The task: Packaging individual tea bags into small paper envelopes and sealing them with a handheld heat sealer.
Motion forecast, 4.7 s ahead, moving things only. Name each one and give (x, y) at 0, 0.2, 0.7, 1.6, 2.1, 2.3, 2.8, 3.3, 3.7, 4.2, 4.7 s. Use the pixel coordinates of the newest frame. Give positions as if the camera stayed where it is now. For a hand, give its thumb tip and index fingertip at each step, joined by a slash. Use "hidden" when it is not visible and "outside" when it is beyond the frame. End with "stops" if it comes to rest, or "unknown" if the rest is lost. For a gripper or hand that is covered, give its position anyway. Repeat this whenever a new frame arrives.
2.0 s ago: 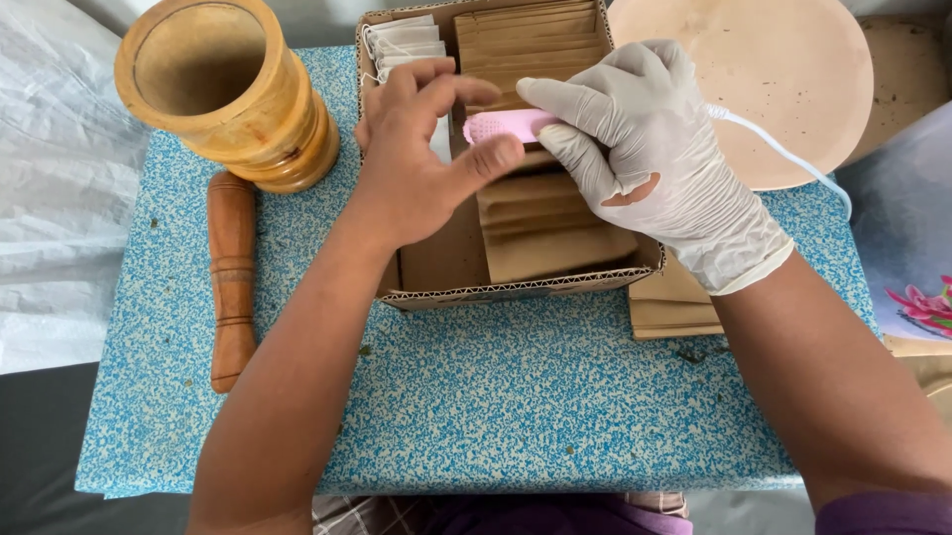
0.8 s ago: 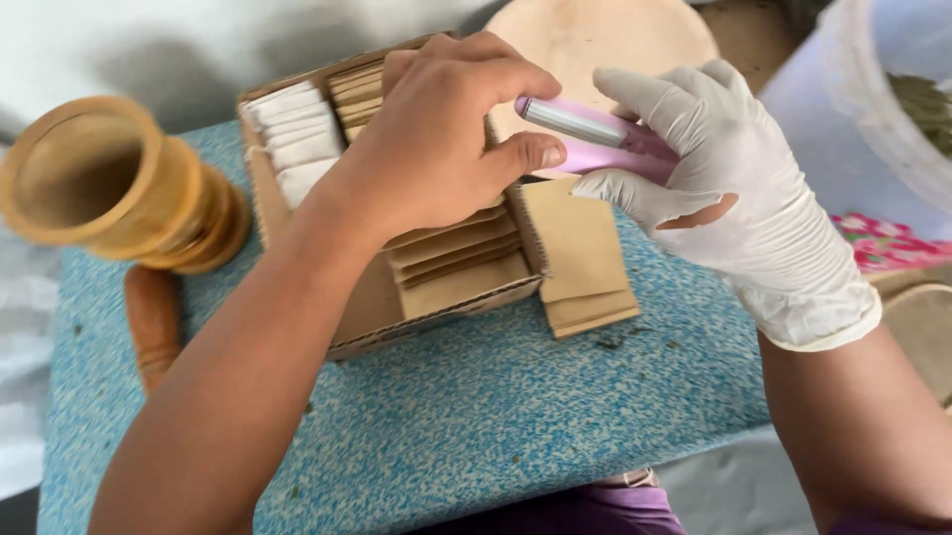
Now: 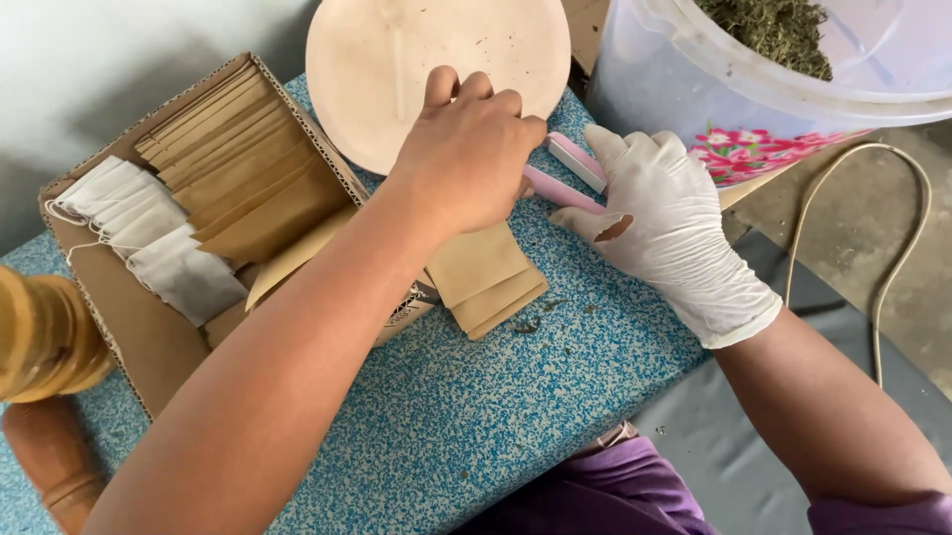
pink handheld heat sealer: (592, 190) (586, 193) (565, 195) (514, 200) stops
bunch of brown paper envelopes: (302, 265) (302, 265) (302, 265) (311, 320) (297, 294) (267, 275) (272, 254) (277, 252) (274, 247) (286, 252) (290, 243)
left hand: (515, 174)/(516, 159) (522, 186)/(507, 155) (269, 205)/(271, 175) (120, 293)/(172, 302) (153, 261)/(248, 261) (125, 259)/(185, 267) (231, 286)/(200, 276) (244, 297)/(192, 253) (226, 277)/(195, 247) (253, 288)/(185, 243) (244, 298)/(186, 256)
right hand: (556, 223)/(599, 164) (552, 230)/(590, 155) (374, 216)/(363, 141) (368, 319)/(291, 264) (313, 322)/(233, 274) (261, 291)/(207, 275) (273, 237)/(247, 230) (287, 238)/(248, 224) (272, 224)/(222, 213) (305, 233)/(214, 207) (320, 231)/(276, 186)

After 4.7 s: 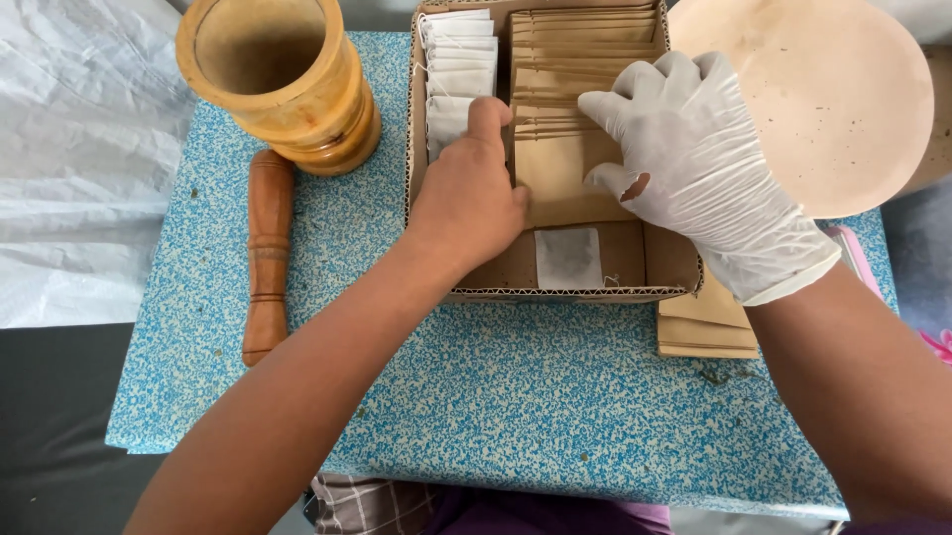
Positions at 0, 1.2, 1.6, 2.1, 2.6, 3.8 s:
white tea bag with string: (568, 257) (587, 250) (589, 225) (586, 204) (582, 212) (575, 214)
single brown paper envelope: (710, 297) (710, 297) (710, 297) (710, 297) (710, 297) (729, 306)
left hand: (520, 190)/(507, 127) (554, 238)/(558, 246) (546, 218)/(566, 226) (570, 199)/(548, 179) (574, 175)/(555, 161) (754, 306)/(790, 203)
right hand: (604, 177)/(611, 119) (617, 228)/(590, 230) (581, 227)/(575, 174) (605, 170)/(597, 124) (624, 179)/(623, 128) (780, 266)/(794, 240)

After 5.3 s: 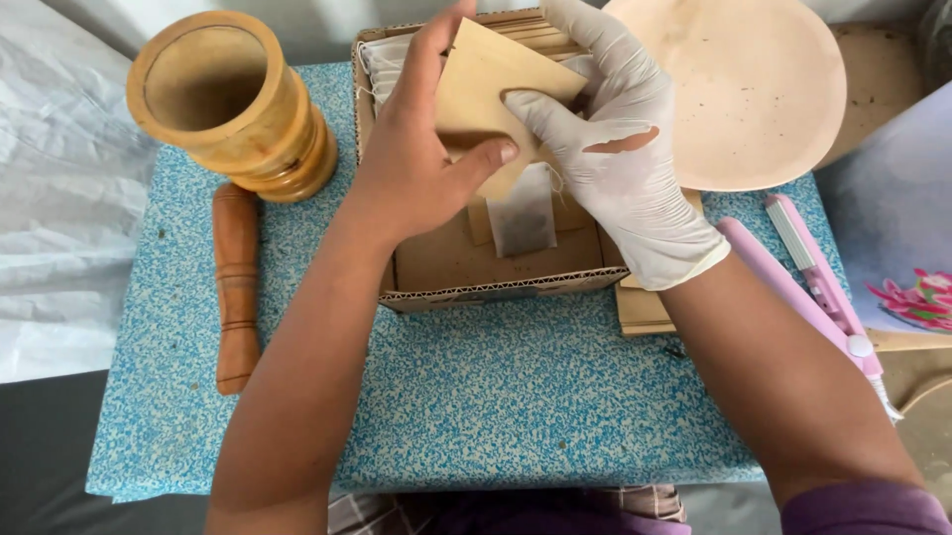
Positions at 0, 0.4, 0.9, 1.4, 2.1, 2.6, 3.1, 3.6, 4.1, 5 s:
single brown paper envelope: (498, 104) (446, 60) (448, 60) (488, 100) (484, 108) (481, 117) (479, 117) (483, 119) (484, 118) (489, 133)
left hand: (519, 140)/(464, 8) (449, 87)/(428, 40) (452, 85)/(387, 33) (501, 196)/(515, 40) (523, 180)/(463, 48) (527, 192)/(466, 63) (527, 198)/(462, 66) (529, 204)/(467, 75) (509, 193)/(471, 51) (515, 196)/(499, 61)
right hand: (513, 96)/(545, 6) (489, 123)/outside (520, 81)/outside (525, 90)/outside (520, 95)/outside (521, 101)/outside (520, 99)/outside (515, 104)/outside (516, 109)/(533, 12) (523, 100)/(510, 34)

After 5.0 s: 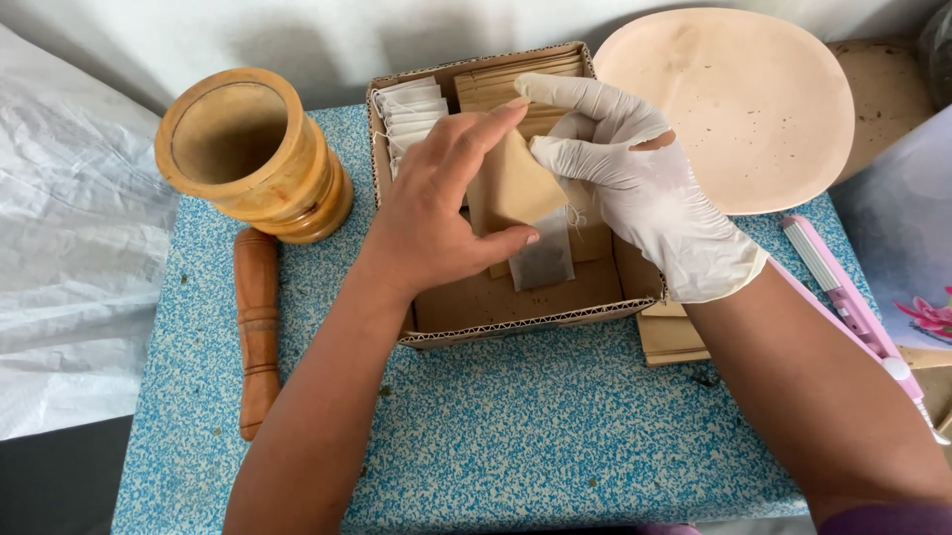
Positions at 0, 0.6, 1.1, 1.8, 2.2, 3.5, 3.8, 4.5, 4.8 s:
single brown paper envelope: (510, 180) (506, 177) (502, 165) (503, 166) (499, 176) (501, 169) (492, 174) (501, 174) (501, 166)
left hand: (536, 236)/(519, 112) (532, 229)/(509, 108) (519, 226)/(509, 100) (507, 218)/(483, 98) (524, 236)/(489, 97) (532, 241)/(481, 93) (533, 244)/(485, 94) (540, 256)/(495, 100) (526, 235)/(488, 104)
right hand: (544, 148)/(527, 84) (535, 133)/(514, 95) (549, 144)/(549, 70) (548, 159)/(531, 92) (527, 176)/(504, 105) (543, 157)/(536, 63) (526, 172)/(523, 58) (518, 171)/(533, 65) (521, 163)/(551, 46)

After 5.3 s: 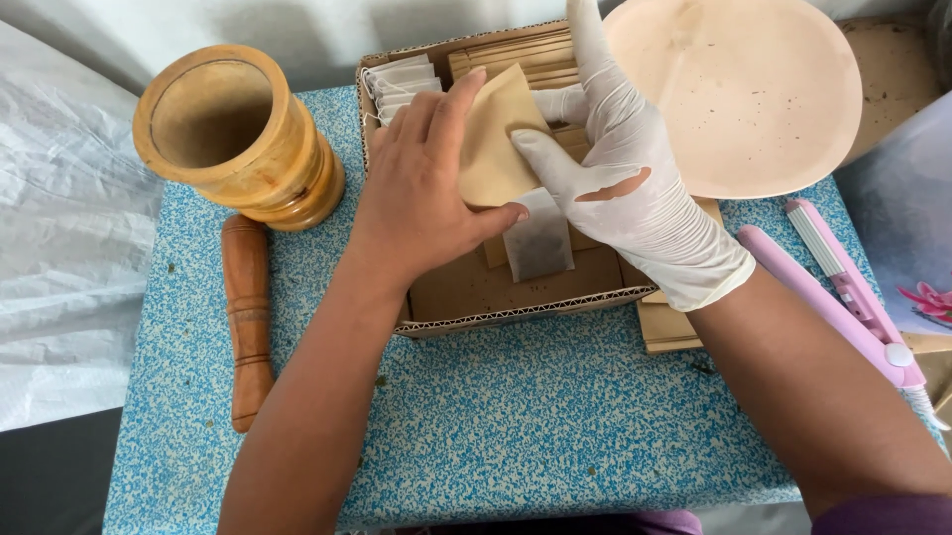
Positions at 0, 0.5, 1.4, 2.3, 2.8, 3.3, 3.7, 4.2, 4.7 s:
single brown paper envelope: (497, 140) (498, 129) (503, 131) (505, 134) (509, 124) (507, 124) (501, 124) (488, 123) (482, 134)
left hand: (523, 217)/(477, 76) (527, 211)/(465, 61) (520, 205)/(472, 68) (528, 213)/(482, 76) (523, 211)/(476, 63) (523, 209)/(478, 69) (533, 211)/(461, 54) (505, 185)/(457, 58) (504, 191)/(455, 54)
right hand: (522, 129)/outside (522, 134)/outside (522, 134)/(566, 6) (506, 160)/(542, 14) (527, 134)/outside (533, 133)/outside (524, 150)/(543, 11) (509, 170)/(544, 10) (506, 186)/(534, 30)

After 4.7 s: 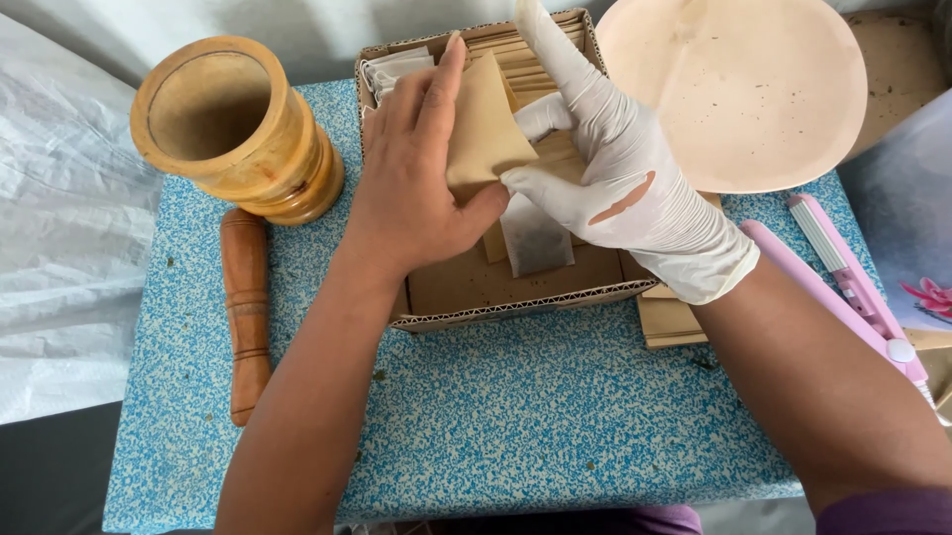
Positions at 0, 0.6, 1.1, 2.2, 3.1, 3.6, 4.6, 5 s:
white tea bag with string: (537, 232) (537, 232) (537, 232) (538, 237) (571, 99) (564, 88) (530, 91) (510, 113)
single brown paper envelope: (483, 126) (481, 138) (481, 139) (483, 140) (487, 145) stops
left hand: (505, 185)/(456, 45) (519, 201)/(469, 57) (524, 201)/(474, 67) (539, 216)/(485, 73) (534, 217)/(486, 77) (530, 222)/(493, 87) (529, 213)/(473, 92) (540, 218)/(477, 91)
right hand: (507, 179)/(536, 20) (506, 181)/(528, 24) (563, 122)/(561, 9) (553, 183)/(544, 171) (602, 79)/(556, 115) (568, 93)/(587, 47) (520, 136)/(549, 52) (540, 120)/(561, 36)

